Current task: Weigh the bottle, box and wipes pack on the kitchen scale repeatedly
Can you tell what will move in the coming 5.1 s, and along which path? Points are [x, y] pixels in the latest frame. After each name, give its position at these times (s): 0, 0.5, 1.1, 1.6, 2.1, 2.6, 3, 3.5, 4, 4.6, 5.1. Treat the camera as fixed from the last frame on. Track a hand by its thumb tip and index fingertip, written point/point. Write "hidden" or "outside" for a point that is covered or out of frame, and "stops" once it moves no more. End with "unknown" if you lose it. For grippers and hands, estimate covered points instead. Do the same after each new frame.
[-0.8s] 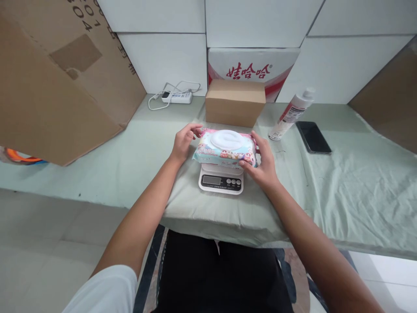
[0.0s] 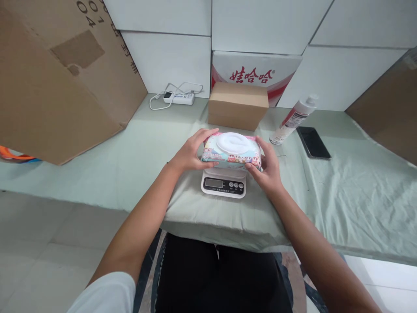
pink and blue wipes pack: [231, 150] [196, 116] [191, 124] stops
small brown cardboard box: [238, 106] [238, 106] [238, 106] [239, 104] [267, 65] [245, 128] [249, 142] [245, 146] [246, 145] [267, 87] [240, 105]
left hand: [218, 166]/[220, 131] [190, 132]/[178, 103] [191, 133]/[186, 112] [215, 110]/[212, 96] [216, 113]/[197, 64] [204, 166]/[191, 137] [196, 176]/[190, 152] [199, 165]/[190, 144] [199, 166]/[185, 141] [213, 115]/[210, 96] [214, 110]/[214, 105]
right hand: [243, 165]/[254, 138] [209, 122]/[210, 98] [254, 104]/[254, 99] [253, 114]/[265, 102] unknown

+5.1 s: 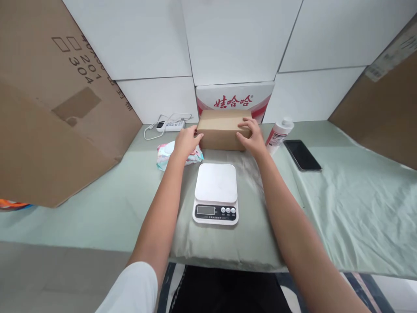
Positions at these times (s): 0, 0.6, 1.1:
white bottle with red label: [277, 136] [277, 136] [268, 136]
left hand: [201, 135]/[201, 130] [171, 132]/[168, 126] [144, 150]/[146, 149]
right hand: [237, 135]/[238, 127] [273, 117]/[286, 99] [253, 147]/[262, 140]

